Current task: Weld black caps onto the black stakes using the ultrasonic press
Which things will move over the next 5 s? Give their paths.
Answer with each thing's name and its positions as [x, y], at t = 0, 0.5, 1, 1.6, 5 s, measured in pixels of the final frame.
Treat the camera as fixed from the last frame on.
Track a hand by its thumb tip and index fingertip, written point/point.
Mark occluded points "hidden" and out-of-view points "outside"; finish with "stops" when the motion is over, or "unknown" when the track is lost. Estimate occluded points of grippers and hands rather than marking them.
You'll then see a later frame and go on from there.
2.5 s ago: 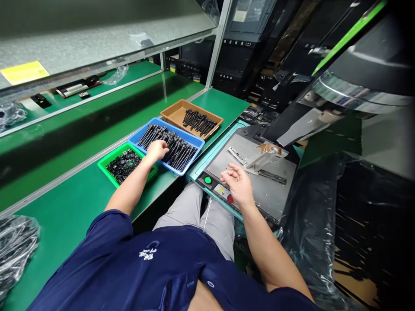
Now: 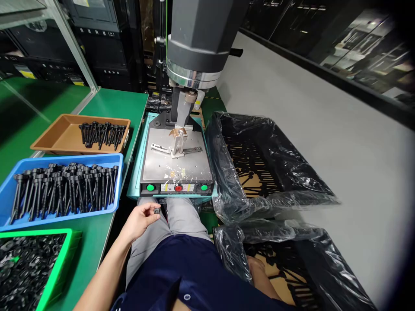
black cap: [157, 211] [159, 202] [169, 203] [171, 203] [182, 131]
black stake: hidden [293, 237] [179, 199] [175, 203] [179, 143]
left hand: [161, 215]/[160, 207] [162, 205]/[161, 198] [172, 206]/[173, 194] [171, 208]/[174, 196] unknown

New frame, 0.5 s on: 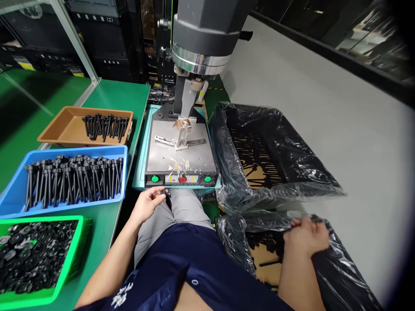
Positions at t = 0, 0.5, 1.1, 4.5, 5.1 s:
black cap: [165, 192] [176, 192] [177, 192] [186, 122] [186, 122]
black stake: [296, 225] [184, 189] [180, 193] [182, 134] [182, 134]
left hand: [167, 195]/[166, 188] [178, 195]/[178, 184] [177, 197]/[179, 186] unknown
right hand: [305, 208]/[305, 222] [183, 194]/[182, 188] [180, 198]/[177, 193] [212, 151]/[216, 149] [211, 156]/[214, 156]

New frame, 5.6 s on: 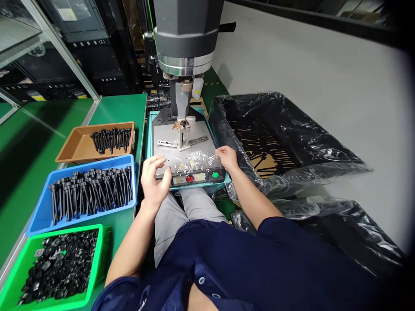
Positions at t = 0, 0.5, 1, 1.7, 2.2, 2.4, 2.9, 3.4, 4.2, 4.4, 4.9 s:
clear plastic film: [193, 161] [186, 151] [178, 139] [170, 135] [181, 143] [181, 145] [182, 146] [183, 147] [181, 147] stops
left hand: [167, 169]/[165, 161] [179, 152]/[174, 140] [158, 139]/[154, 141] [151, 126]/[147, 128] [188, 137]/[186, 125] [190, 137]/[187, 123] [190, 137]/[188, 123] [191, 136]/[189, 123] [184, 145]/[182, 132] [184, 144]/[183, 132] [162, 160]/[160, 155]
right hand: [213, 149]/[216, 151] [197, 135]/[200, 134] [191, 125]/[197, 125] [182, 119]/[188, 118] [183, 119]/[187, 120] [184, 119]/[188, 119] [194, 116]/[196, 118] [187, 119]/[190, 116] [187, 120]/[190, 117] [188, 119]/[190, 118] [208, 137]/[210, 133]

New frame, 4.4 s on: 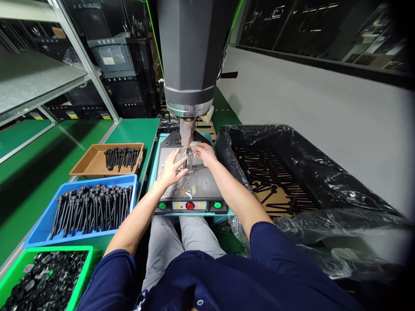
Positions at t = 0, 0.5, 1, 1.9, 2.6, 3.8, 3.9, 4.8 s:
left hand: [187, 170]/[186, 158] [163, 183]/[162, 178] [155, 214]/[149, 205] [165, 186]/[156, 178] [192, 163]/[192, 150] [186, 160]/[186, 149] [187, 161]/[187, 149] [187, 157]/[186, 149]
right hand: [193, 146]/[195, 146] [211, 165]/[214, 162] [220, 194]/[222, 191] [191, 144]/[194, 140] [189, 144]/[193, 140] [188, 159]/[183, 150] [189, 160]/[183, 151] [187, 163]/[183, 152]

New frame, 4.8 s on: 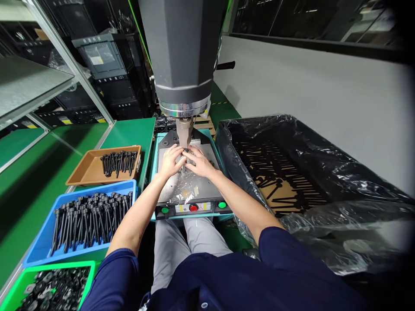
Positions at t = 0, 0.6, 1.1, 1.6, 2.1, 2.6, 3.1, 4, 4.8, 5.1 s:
clear plastic film: [185, 175] [185, 176] [184, 176] [182, 176] [182, 176] [182, 176] [182, 176] [182, 176] [192, 189] [186, 192]
left hand: [186, 158]/[185, 150] [186, 158]/[186, 150] [184, 157]/[184, 149] [158, 211]/[148, 199] [163, 211]/[157, 203] [163, 211]/[157, 203] [161, 210]/[155, 201] [160, 209]/[153, 201] [183, 209]/[182, 199] [182, 210]/[180, 200]
right hand: [187, 164]/[182, 153] [189, 165]/[184, 153] [190, 164]/[186, 152] [227, 199]/[231, 187] [222, 204]/[232, 192] [222, 205]/[232, 192] [226, 196]/[233, 186] [197, 178]/[200, 168] [208, 169]/[210, 161] [186, 153]/[184, 148]

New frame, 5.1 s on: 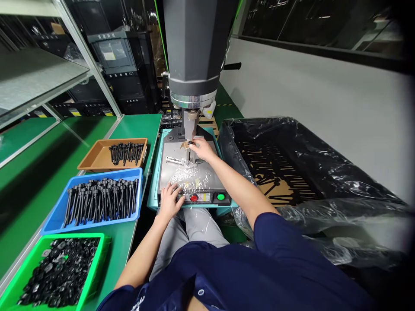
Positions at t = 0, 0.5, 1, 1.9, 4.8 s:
black cap: [191, 143] [191, 146] [189, 163] [152, 194] hidden
black stake: [189, 153] [189, 154] [188, 166] [154, 200] hidden
left hand: [183, 197]/[182, 189] [178, 199]/[178, 193] [183, 182]/[180, 172] [157, 205]/[160, 203] [120, 231]/[119, 221]
right hand: [190, 145]/[189, 142] [191, 149]/[192, 144] [187, 166]/[189, 159] [160, 198]/[160, 184] unknown

